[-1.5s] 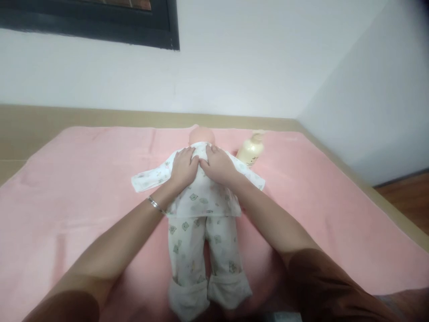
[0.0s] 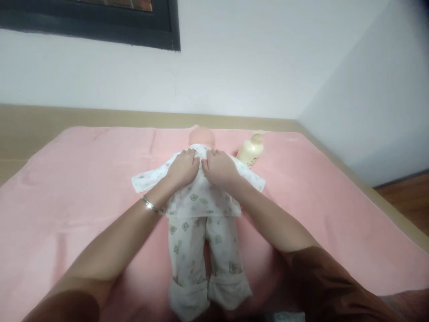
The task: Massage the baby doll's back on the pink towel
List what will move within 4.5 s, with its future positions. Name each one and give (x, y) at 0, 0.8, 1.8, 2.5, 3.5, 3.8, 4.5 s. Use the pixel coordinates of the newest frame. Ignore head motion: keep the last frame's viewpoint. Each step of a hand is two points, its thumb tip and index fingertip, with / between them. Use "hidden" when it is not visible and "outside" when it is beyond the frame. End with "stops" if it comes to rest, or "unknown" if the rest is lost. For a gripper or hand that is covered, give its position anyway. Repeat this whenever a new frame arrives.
right hand: (204, 159)/(207, 158) (203, 164)/(203, 155) (205, 156)/(207, 146) (204, 155)/(209, 149) (205, 155)/(209, 152) (201, 162)/(203, 153) (209, 153)/(205, 144)

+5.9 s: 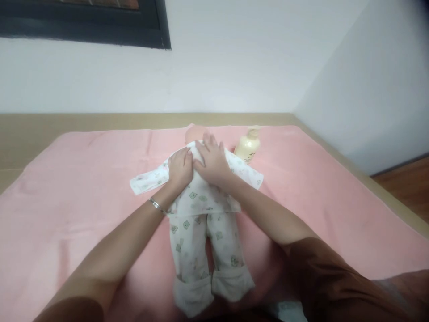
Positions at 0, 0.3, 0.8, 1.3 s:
left hand: (188, 152)/(194, 152) (189, 153)/(193, 151) (184, 154)/(189, 146) (223, 121)/(232, 124)
right hand: (197, 159)/(195, 142) (197, 176)/(190, 160) (251, 125)/(240, 106) (257, 106)/(259, 87)

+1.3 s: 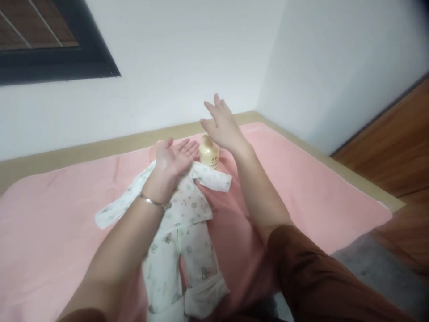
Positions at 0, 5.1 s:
right hand: (200, 121)/(200, 103) (81, 216)/(81, 159)

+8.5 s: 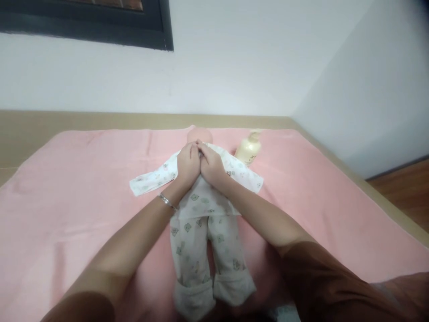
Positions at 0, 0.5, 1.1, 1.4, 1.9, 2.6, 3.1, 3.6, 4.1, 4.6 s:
left hand: (194, 145)/(203, 149) (191, 156)/(196, 147) (190, 157)/(196, 150) (189, 157)/(195, 151) (186, 158)/(192, 150) (186, 159)/(192, 150) (197, 159)/(194, 151) (195, 156)/(194, 149) (194, 157)/(196, 156) (199, 164)/(197, 162)
right hand: (201, 155)/(188, 148) (198, 159)/(191, 150) (201, 158)/(196, 147) (197, 169)/(198, 153) (198, 161)/(199, 147) (198, 162)/(205, 148) (206, 150)/(215, 143) (202, 162)/(204, 152) (202, 162)/(205, 157) (207, 152)/(209, 158)

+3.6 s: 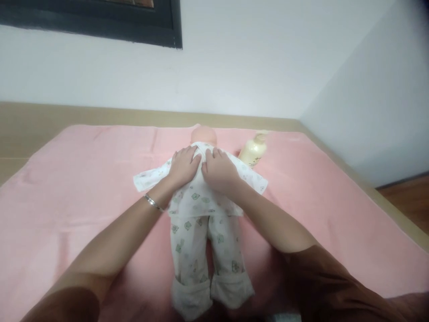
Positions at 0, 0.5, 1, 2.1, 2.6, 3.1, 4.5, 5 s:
left hand: (198, 155)/(199, 148) (197, 156)/(200, 155) (203, 163)/(201, 161) (199, 156)/(199, 150) (201, 160)/(201, 156) (198, 155)/(199, 159) (198, 152)/(201, 159) (203, 164)/(204, 165)
right hand: (205, 161)/(208, 151) (205, 161)/(209, 156) (211, 151)/(212, 157) (206, 156)/(210, 149) (207, 154)/(212, 154) (206, 160)/(207, 159) (203, 167)/(204, 157) (209, 155)/(210, 150)

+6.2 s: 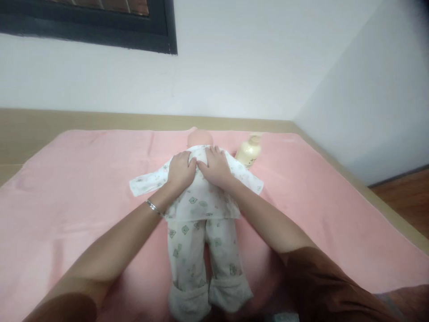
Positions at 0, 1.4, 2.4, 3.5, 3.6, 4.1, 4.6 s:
right hand: (199, 160)/(205, 151) (200, 168)/(205, 154) (201, 164)/(202, 155) (200, 160)/(201, 149) (201, 159)/(202, 150) (196, 164)/(194, 152) (200, 162)/(196, 150)

